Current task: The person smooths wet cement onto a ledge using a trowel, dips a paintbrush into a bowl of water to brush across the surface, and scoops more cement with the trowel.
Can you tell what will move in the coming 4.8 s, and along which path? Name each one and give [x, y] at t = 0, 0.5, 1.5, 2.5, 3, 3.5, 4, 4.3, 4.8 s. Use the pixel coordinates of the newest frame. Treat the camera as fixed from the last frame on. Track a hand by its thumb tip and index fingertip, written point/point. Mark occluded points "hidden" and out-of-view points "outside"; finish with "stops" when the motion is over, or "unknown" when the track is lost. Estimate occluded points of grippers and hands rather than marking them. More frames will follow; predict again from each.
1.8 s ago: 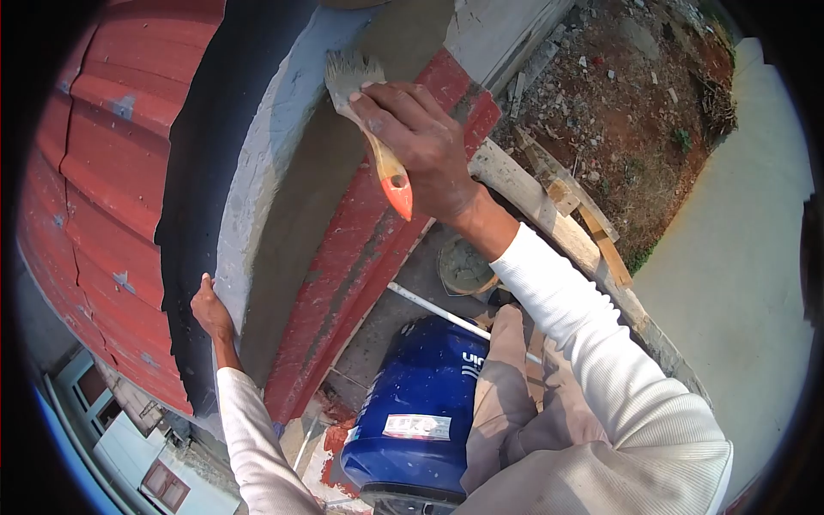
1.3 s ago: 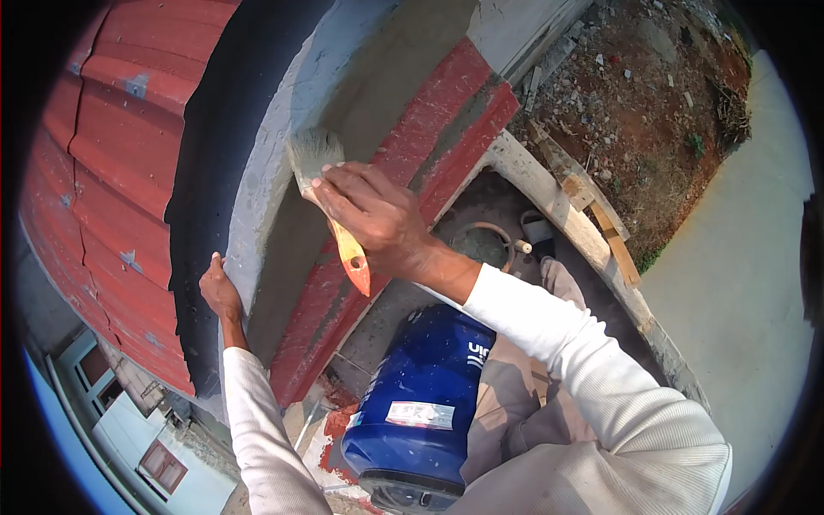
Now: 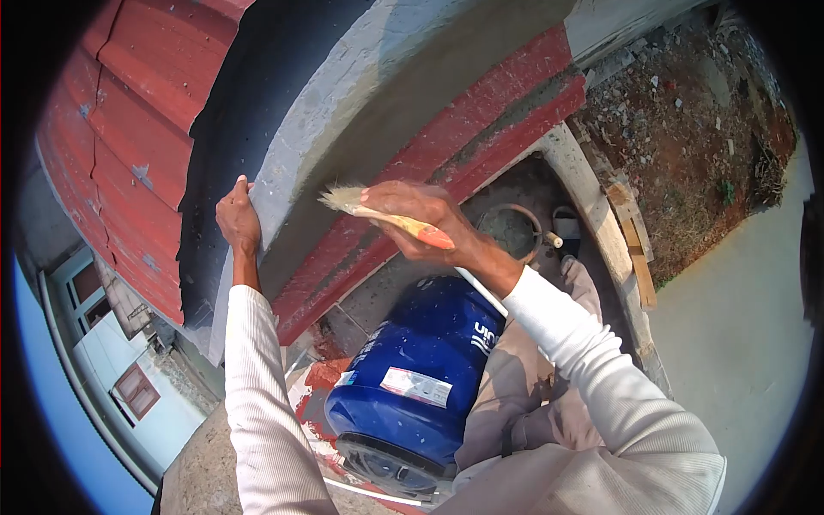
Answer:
paintbrush with orange-tipped wooden handle: [382, 214] [466, 143] [473, 147] [632, 93] [608, 53] [573, 141] hidden hidden hidden
left hand: [242, 177]/[247, 185] [239, 181]/[241, 195] [241, 190]/[246, 188] [238, 184]/[251, 187] [238, 178]/[243, 190] [240, 181]/[246, 188] [232, 182]/[243, 193] [230, 186]/[240, 201] [228, 186]/[239, 202]
right hand: [380, 218]/[362, 201] [462, 150]/[462, 125] [474, 142]/[465, 140] [621, 58]/[608, 48] [613, 46]/[602, 40] [581, 136]/[566, 108] unknown

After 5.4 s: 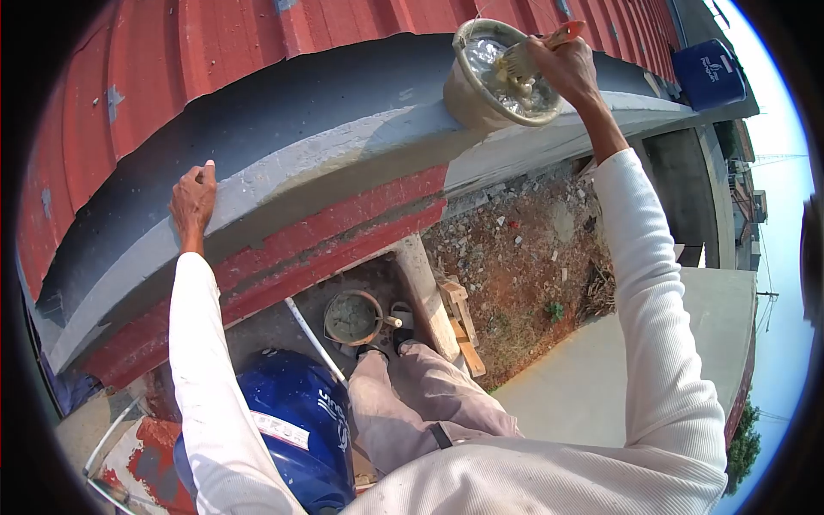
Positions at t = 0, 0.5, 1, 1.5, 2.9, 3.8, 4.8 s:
paintbrush with orange-tipped wooden handle: [537, 51] [583, 49] [611, 121] [350, 253] [174, 325] [242, 273] [303, 256]
left hand: [209, 165]/[204, 175] [337, 379]/[330, 372] [368, 444]/[363, 439] [289, 457]/[287, 446] [414, 429]/[417, 421] [414, 423]/[417, 414] [404, 421]/[410, 410]
right hand: [534, 43]/[539, 54] [573, 38]/[571, 45] [619, 111]/[608, 117] [351, 259]/[341, 249] [167, 328]/[163, 324] [240, 273]/[235, 271] [306, 260]/[311, 263]

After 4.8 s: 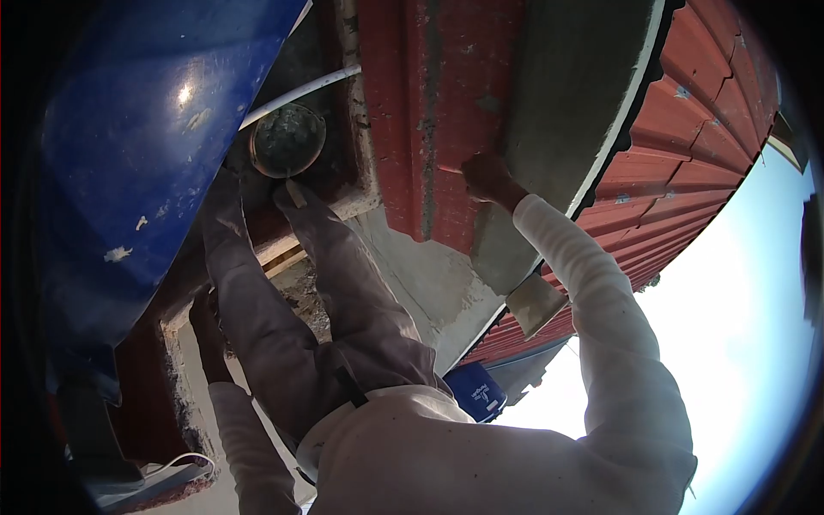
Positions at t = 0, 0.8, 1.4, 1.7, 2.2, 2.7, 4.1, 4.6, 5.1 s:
paintbrush with orange-tipped wooden handle: [476, 171] [464, 211] [479, 225] [500, 151] [502, 196] [508, 224] [558, 237] [388, 403] [476, 384]
left hand: [203, 287]/[210, 281] [208, 302]/[211, 294] [212, 298]/[215, 288] [209, 294]/[211, 287] [210, 294]/[213, 288] [206, 290]/[208, 283] [216, 306]/[214, 295] [296, 175]/[272, 161] [407, 215]/[376, 188]
right hand: [475, 177]/[458, 168] [465, 212]/[456, 206] [473, 234]/[466, 227] [489, 151]/[483, 138] [491, 192]/[492, 183] [507, 223]/[509, 215] [552, 247]/[558, 240] [391, 403]/[375, 406] [481, 384]/[475, 379]

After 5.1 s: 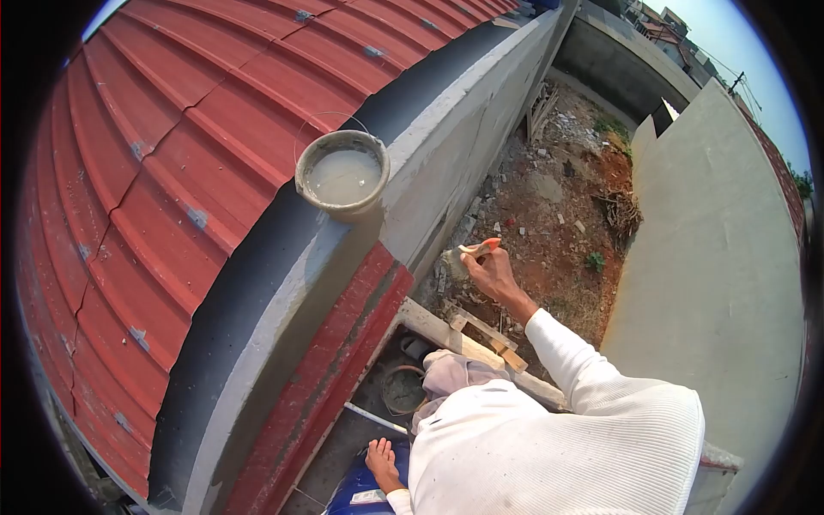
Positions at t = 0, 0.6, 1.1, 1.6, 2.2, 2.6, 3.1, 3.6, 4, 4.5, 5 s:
paintbrush with orange-tipped wooden handle: [472, 252] [331, 160] [337, 137] [354, 144] [332, 113] [351, 120] [324, 135] [196, 437] [245, 464] [243, 461] [240, 497]
left hand: [371, 441]/[375, 438] [406, 454]/[399, 456] [393, 444]/[386, 446] [387, 448]/[382, 451] [420, 459]/[419, 459] [398, 458]/[404, 454] [408, 471]/[410, 466] outside outside outside outside
right hand: [466, 256]/[468, 252] [333, 162]/[346, 167] [337, 134]/[343, 138] [354, 141]/[359, 145] [322, 119]/[328, 115] [337, 125]/[344, 121] [310, 146]/[316, 137] [199, 444]/[194, 436] [244, 464]/[241, 461] [242, 458]/[245, 462] [240, 497]/[241, 499]

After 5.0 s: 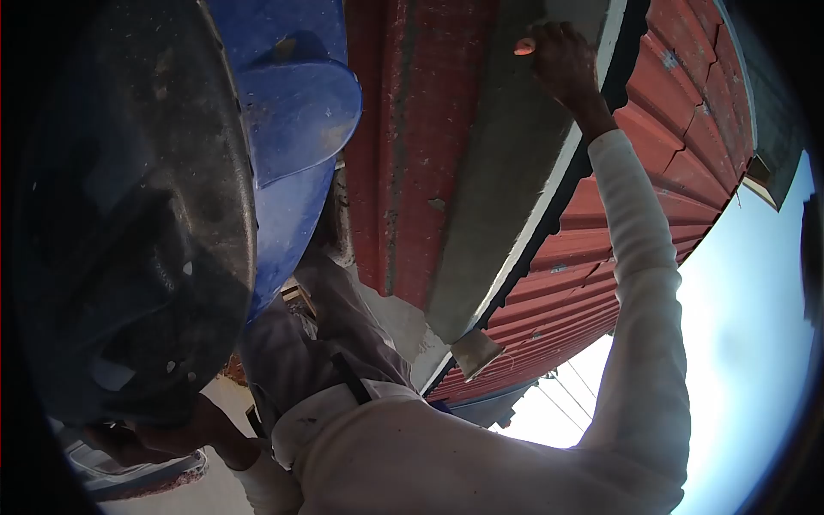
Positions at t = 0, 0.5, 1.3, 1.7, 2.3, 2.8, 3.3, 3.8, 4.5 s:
paintbrush with orange-tipped wooden handle: [538, 44] [478, 63] [448, 71] [435, 198] [480, 49] [478, 123] [467, 251] [479, 108] [440, 250]
left hand: [165, 360]/[129, 401] [142, 376]/[130, 414] [151, 370]/[119, 402] [154, 368]/[126, 407] [153, 352]/[121, 400] [173, 352]/[122, 405] [147, 352]/[113, 405] [135, 369]/[108, 397] [109, 373]/[92, 379]
right hand: [539, 47]/[535, 33] [474, 75]/[449, 53] [449, 81]/[438, 73] [436, 208]/[437, 201] [482, 58]/[489, 49] [477, 131]/[458, 109] [472, 256]/[472, 245] [485, 107]/[486, 97] [437, 258]/[420, 245]

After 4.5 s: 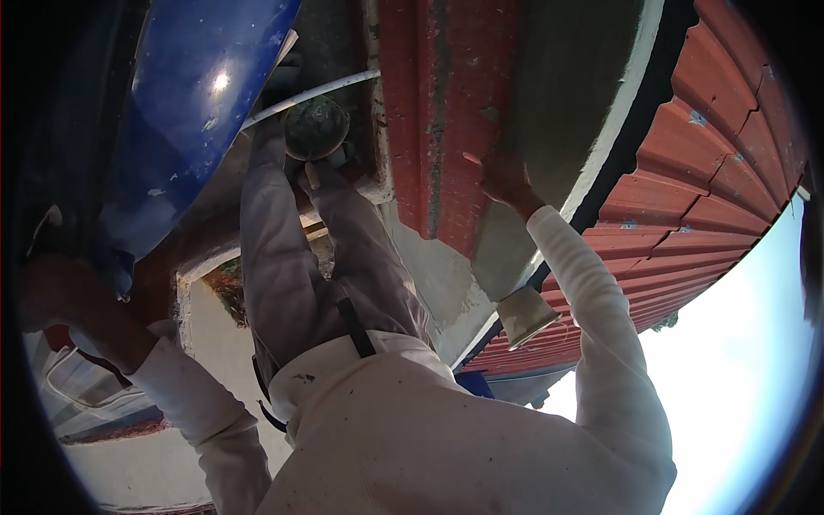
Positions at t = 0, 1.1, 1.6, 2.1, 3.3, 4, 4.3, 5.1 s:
paintbrush with orange-tipped wooden handle: [492, 165] outside [567, 35] [554, 84] [579, 164] [543, 368] [534, 327] [538, 359]
right hand: [488, 174]/[467, 157] outside [577, 51]/[583, 47] [560, 97]/[559, 86] [578, 173]/[580, 155] [544, 369]/[544, 363] [542, 328]/[530, 324] [542, 361]/[541, 358]

